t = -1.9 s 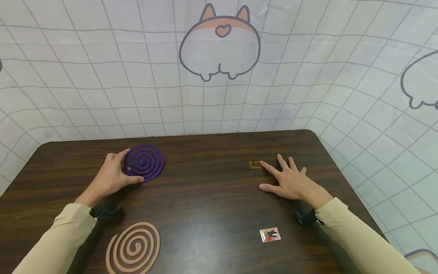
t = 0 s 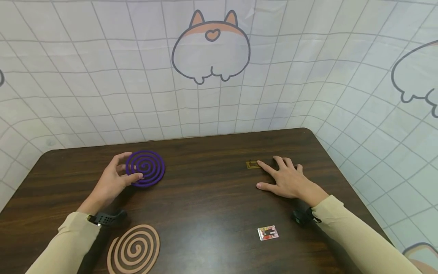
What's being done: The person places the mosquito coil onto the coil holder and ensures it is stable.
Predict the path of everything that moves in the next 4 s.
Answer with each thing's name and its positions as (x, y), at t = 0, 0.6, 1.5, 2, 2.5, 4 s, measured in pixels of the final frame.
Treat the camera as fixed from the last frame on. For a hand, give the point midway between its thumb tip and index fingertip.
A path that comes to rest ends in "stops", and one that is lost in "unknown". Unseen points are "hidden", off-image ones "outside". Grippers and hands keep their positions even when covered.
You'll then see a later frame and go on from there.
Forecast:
purple mosquito coil: (145, 168) (149, 166) (156, 160) (159, 160) (164, 158) (178, 157)
left hand: (140, 163) (144, 163) (151, 157) (155, 155) (161, 154) (177, 152)

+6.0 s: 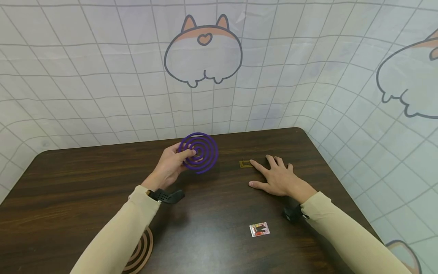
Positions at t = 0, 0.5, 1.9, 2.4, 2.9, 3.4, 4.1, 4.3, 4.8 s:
purple mosquito coil: (198, 152) (203, 153) (220, 160) (224, 161) (228, 163) (228, 162) (233, 162) (234, 162) (237, 163)
left hand: (195, 149) (201, 150) (216, 156) (220, 157) (223, 157) (224, 157) (229, 157) stops

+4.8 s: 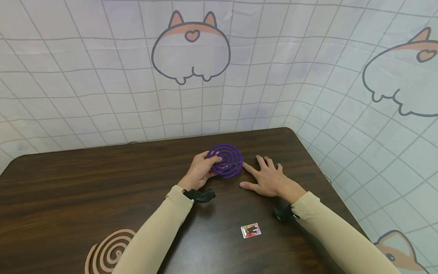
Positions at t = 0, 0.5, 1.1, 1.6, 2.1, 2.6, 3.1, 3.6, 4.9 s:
purple mosquito coil: (225, 161) (229, 162) (232, 163) (235, 163) stops
left hand: (221, 156) (225, 157) (228, 158) (231, 157) stops

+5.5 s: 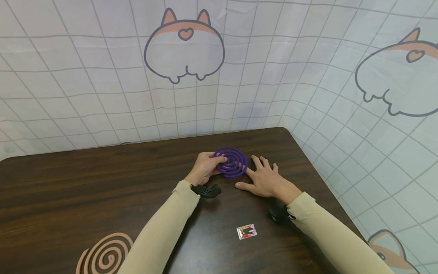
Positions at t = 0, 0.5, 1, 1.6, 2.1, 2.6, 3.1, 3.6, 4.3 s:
left hand: (226, 156) (226, 156) (225, 156) (225, 156) (225, 156) (222, 157) (212, 155) (205, 154) (191, 151)

